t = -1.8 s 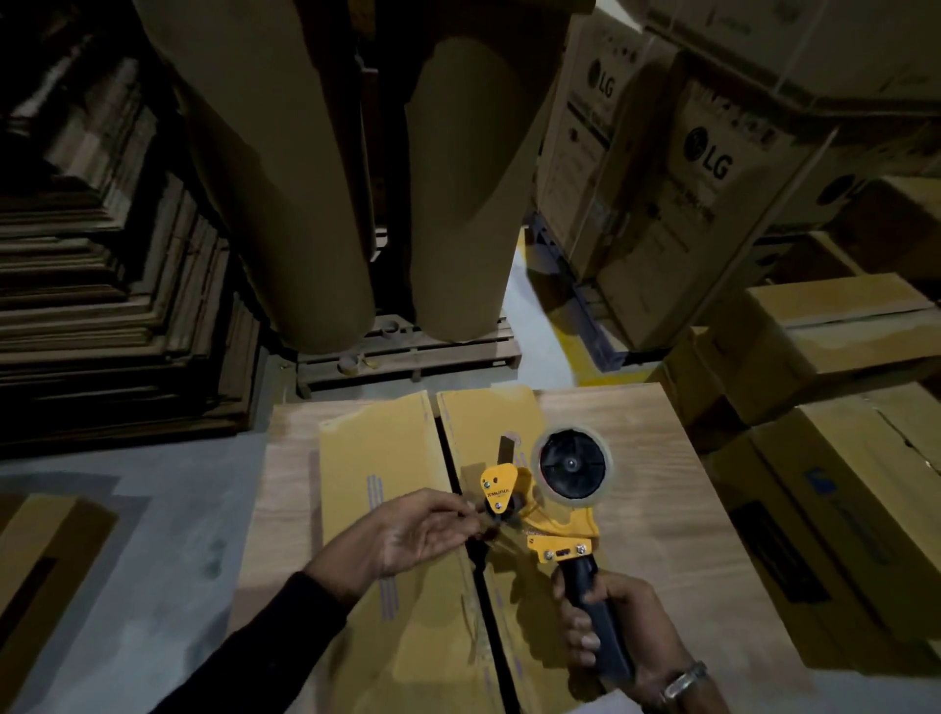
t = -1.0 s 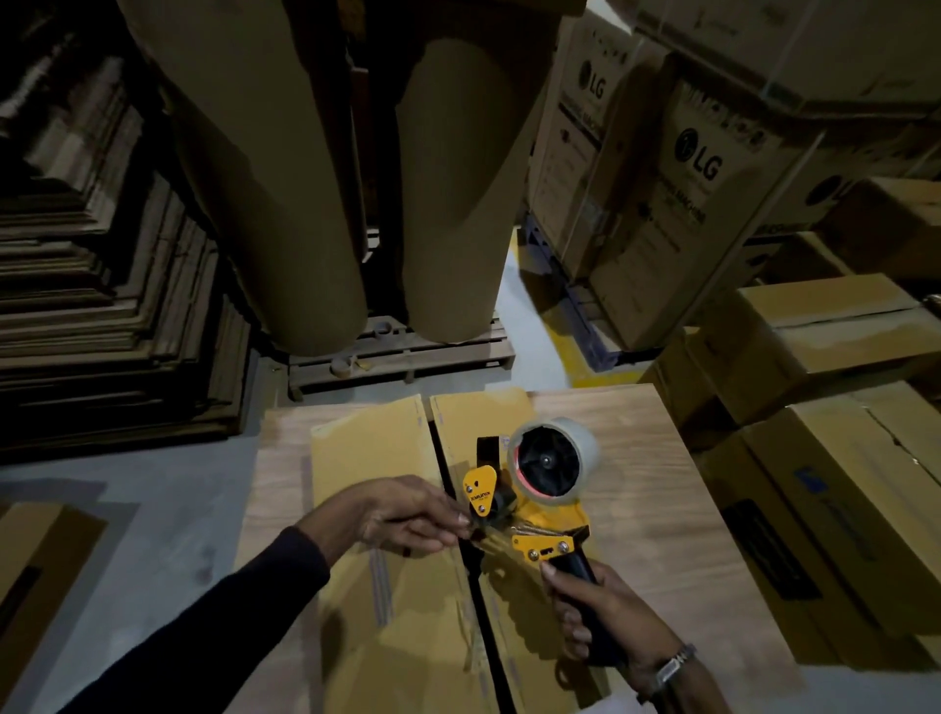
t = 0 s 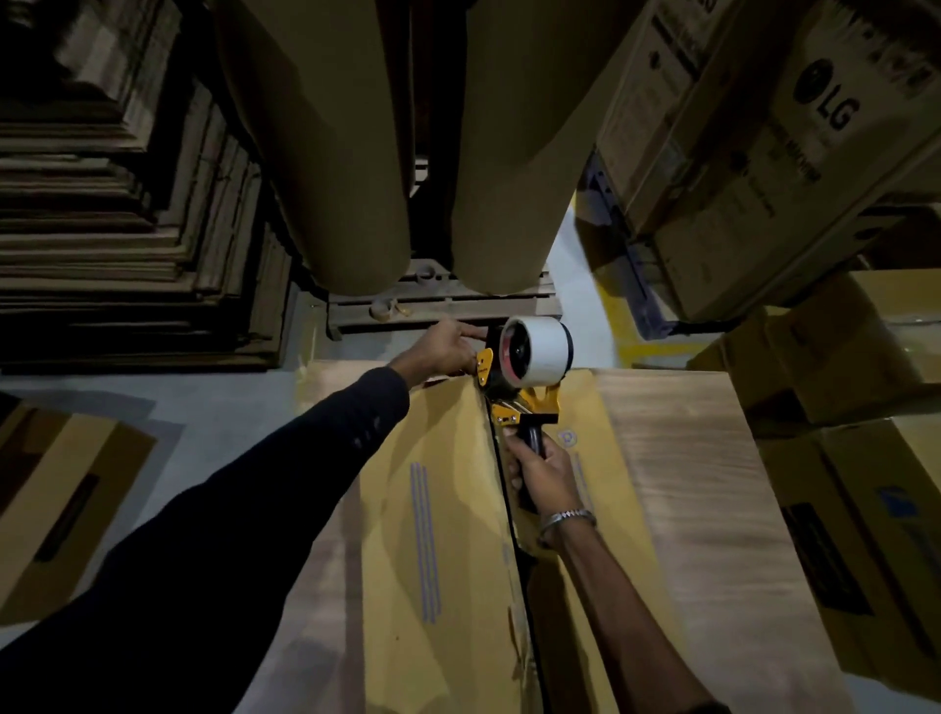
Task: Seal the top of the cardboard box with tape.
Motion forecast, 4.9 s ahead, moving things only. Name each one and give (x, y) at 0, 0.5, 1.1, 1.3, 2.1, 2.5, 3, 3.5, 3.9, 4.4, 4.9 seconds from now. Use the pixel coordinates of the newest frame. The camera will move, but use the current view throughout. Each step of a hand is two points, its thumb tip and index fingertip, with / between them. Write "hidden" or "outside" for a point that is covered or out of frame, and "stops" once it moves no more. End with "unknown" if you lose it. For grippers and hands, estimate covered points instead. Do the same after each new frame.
yellow tape dispenser gun: (525, 386) (516, 396) (509, 397) (510, 399) (514, 434) (523, 463) (520, 469) (529, 507) (527, 507) (537, 549) (542, 591)
left hand: (479, 372)/(484, 347) (469, 377)/(477, 341) (471, 380)/(479, 379) (468, 384)/(477, 386) (479, 383)/(478, 383) (491, 387)/(480, 385) (484, 437)/(497, 402) (485, 442)/(499, 407) (471, 489)/(495, 455) (465, 512)/(495, 473) (472, 537)/(494, 495)
right hand: (503, 432)/(510, 449) (494, 443)/(502, 459) (491, 444)/(498, 461) (490, 445)/(497, 461) (492, 485)/(503, 507) (505, 520)/(517, 549) (500, 525)/(513, 555) (509, 567)/(518, 596) (506, 573)/(516, 597) (519, 628)/(528, 651) (527, 682)/(541, 705)

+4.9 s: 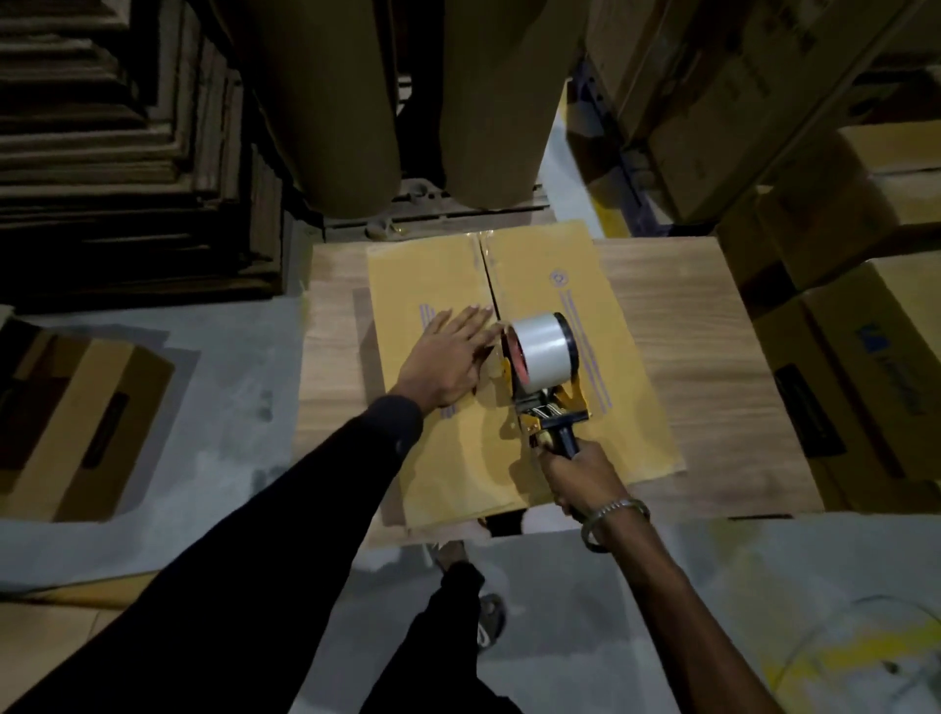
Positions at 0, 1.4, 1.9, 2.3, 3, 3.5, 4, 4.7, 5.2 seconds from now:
yellow tape dispenser gun: (543, 380) (575, 472) (587, 501) (605, 549) (605, 566) (599, 551) (605, 554) (612, 602) (677, 494)
left hand: (479, 356)/(497, 321) (525, 431)/(539, 398) (535, 463)/(548, 418) (550, 468)/(545, 408) (556, 479)/(544, 406) (555, 478)/(544, 407) (556, 479)/(546, 408) (560, 483)/(548, 408) (524, 530)/(557, 486)
right hand: (534, 449)/(546, 466) (554, 548)/(572, 570) (566, 581)/(583, 608) (582, 636)/(604, 667) (580, 652)/(603, 689) (571, 636)/(591, 667) (569, 643)/(596, 673) (583, 689)/(603, 711) (635, 569)/(652, 601)

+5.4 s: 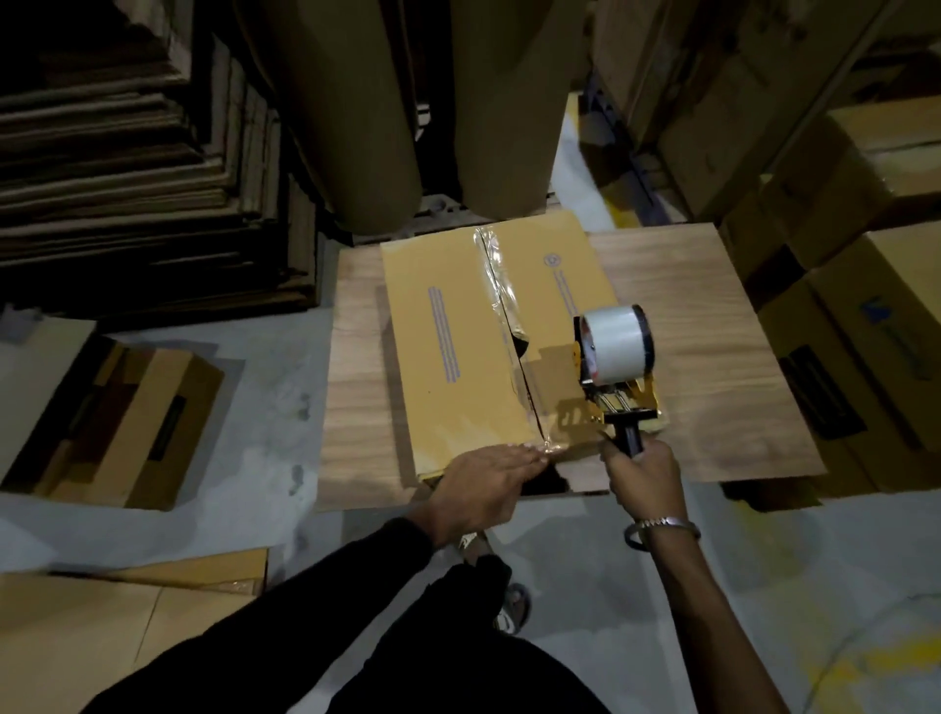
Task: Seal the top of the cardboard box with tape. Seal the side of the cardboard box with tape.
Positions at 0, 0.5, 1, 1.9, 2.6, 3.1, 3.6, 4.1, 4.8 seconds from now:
yellow tape dispenser gun: (616, 375) (538, 334) (544, 343) (577, 333) (464, 326) (458, 348) (444, 359) (447, 355) (453, 358)
yellow-brown cardboard box: (512, 339) (511, 334) (520, 335) (619, 344) (615, 333) stops
left hand: (511, 481)/(544, 461) (473, 409)/(432, 381) (489, 401)/(433, 369) (526, 402)/(485, 394) (419, 350)/(431, 351) (425, 380)/(436, 367) (429, 389)/(427, 376) (428, 389)/(434, 382) (435, 399)/(436, 387)
right hand: (598, 443)/(615, 471) (593, 385)/(597, 366) (600, 391)/(600, 363) (604, 390)/(610, 402) (490, 384)/(502, 390) (489, 394)/(498, 398) (481, 401)/(503, 406) (479, 402)/(498, 402) (478, 405)/(493, 393)

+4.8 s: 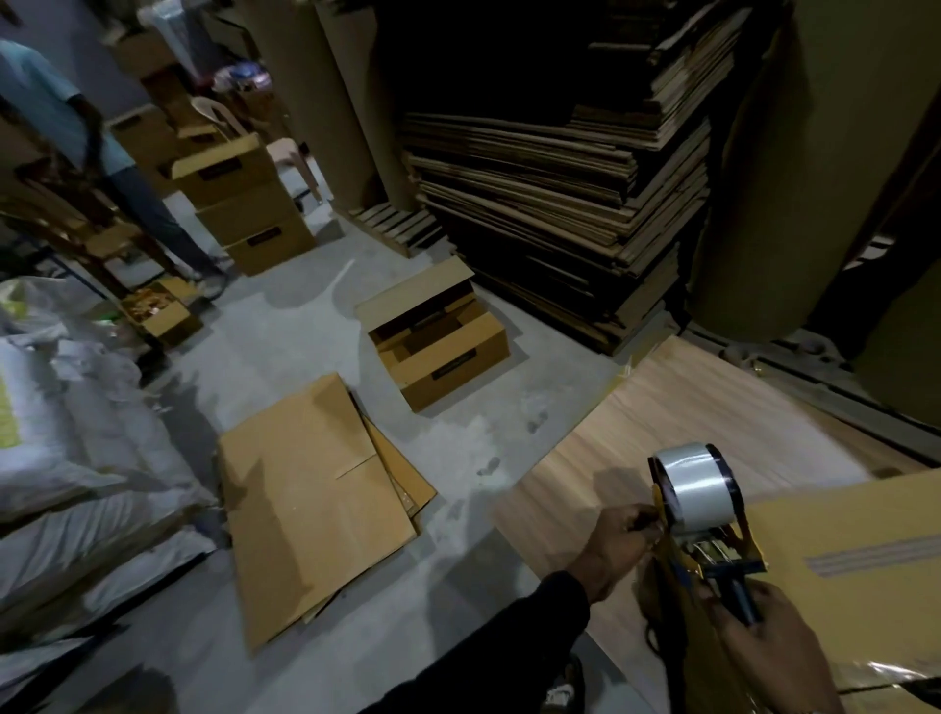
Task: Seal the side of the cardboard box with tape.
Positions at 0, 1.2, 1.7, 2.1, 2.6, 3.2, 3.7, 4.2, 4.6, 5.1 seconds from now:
yellow tape dispenser gun: (704, 523) (723, 545) (754, 591) (763, 595) (751, 615) (786, 655) (819, 709) outside outside outside
left hand: (650, 535)/(660, 525) (665, 527)/(670, 512) (678, 540)/(681, 526) (669, 521)/(683, 519) (696, 551)/(700, 535) (728, 582)/(710, 518) (725, 586)/(700, 524) (730, 604)/(697, 541) (728, 635)/(697, 547) (769, 688)/(712, 580)
right hand: (692, 592)/(720, 596) (727, 646)/(731, 624) (745, 691)/(757, 658) (761, 710)/(767, 676) outside/(767, 687) outside outside outside outside outside

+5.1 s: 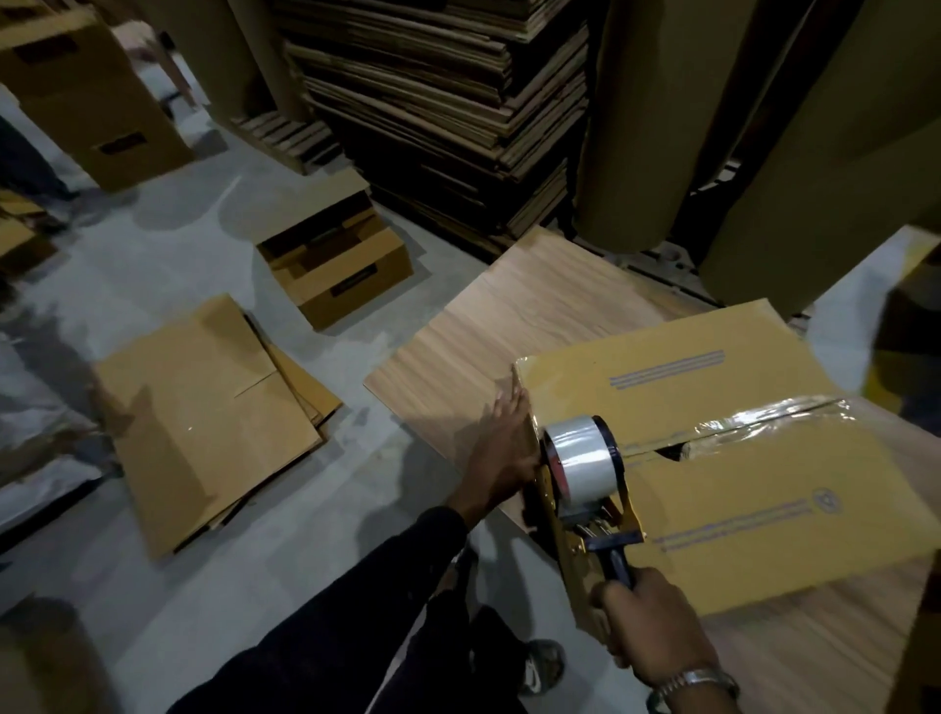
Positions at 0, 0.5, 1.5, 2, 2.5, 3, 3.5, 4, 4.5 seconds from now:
yellow tape dispenser gun: (588, 490) (610, 554) (633, 634) outside outside (649, 699) (645, 706) outside (818, 603)
left hand: (551, 447)/(525, 388) (559, 443)/(526, 398) (574, 558)/(564, 481) (596, 539)/(564, 469) (607, 623)/(585, 532) (591, 590)/(588, 513) (606, 587)/(583, 513) (628, 610)/(576, 553) (626, 584)/(585, 546)
right hand: (589, 579)/(600, 622) (607, 670)/(619, 693) outside outside outside outside outside outside (802, 707)/outside

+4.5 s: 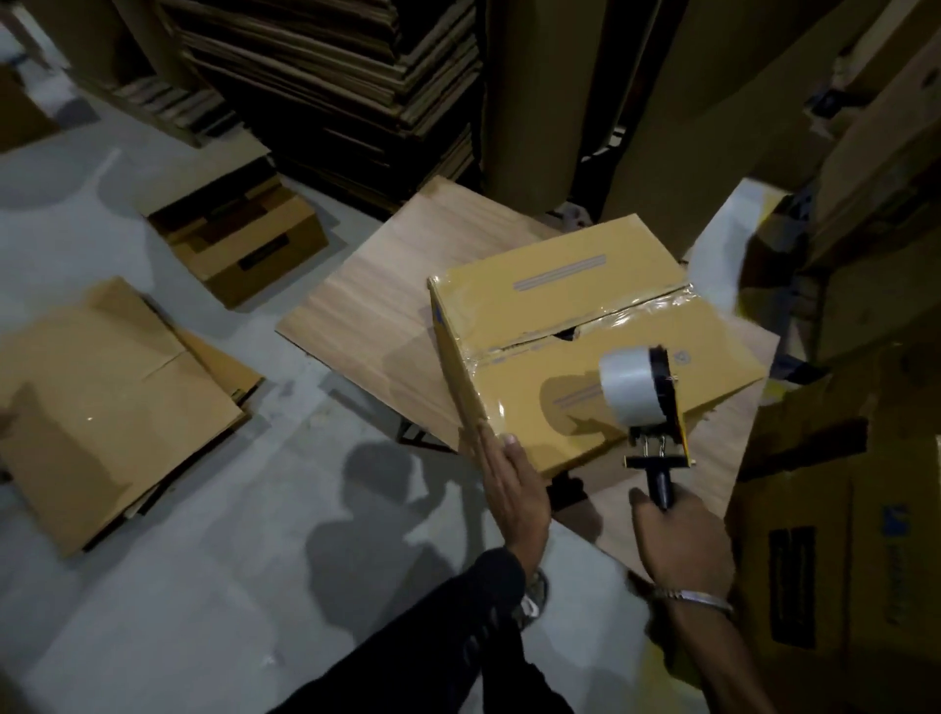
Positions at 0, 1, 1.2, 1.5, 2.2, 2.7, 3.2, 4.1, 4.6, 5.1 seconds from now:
yellow tape dispenser gun: (645, 415) (675, 345) (656, 363) (705, 312) (756, 267) (774, 253) (746, 236) (735, 246) (740, 261) (733, 293)
yellow-brown cardboard box: (585, 339) (571, 339) (559, 341) (571, 350) stops
left hand: (510, 434)/(483, 421) (456, 372)/(449, 359) (435, 353)/(432, 350) (531, 314)/(534, 291) (663, 280)/(672, 286) (684, 275)/(694, 271) (674, 249)/(679, 253) (677, 258)/(683, 268) (681, 258)/(688, 263) (676, 275)/(694, 269)
right hand: (637, 490)/(646, 512) (686, 421)/(701, 421) (664, 442)/(678, 434) (689, 384)/(695, 394) (698, 320)/(688, 323) (729, 293)/(708, 312) (699, 276)/(694, 298) (695, 290)/(694, 306) (705, 310)/(712, 318) (693, 340)/(698, 350)

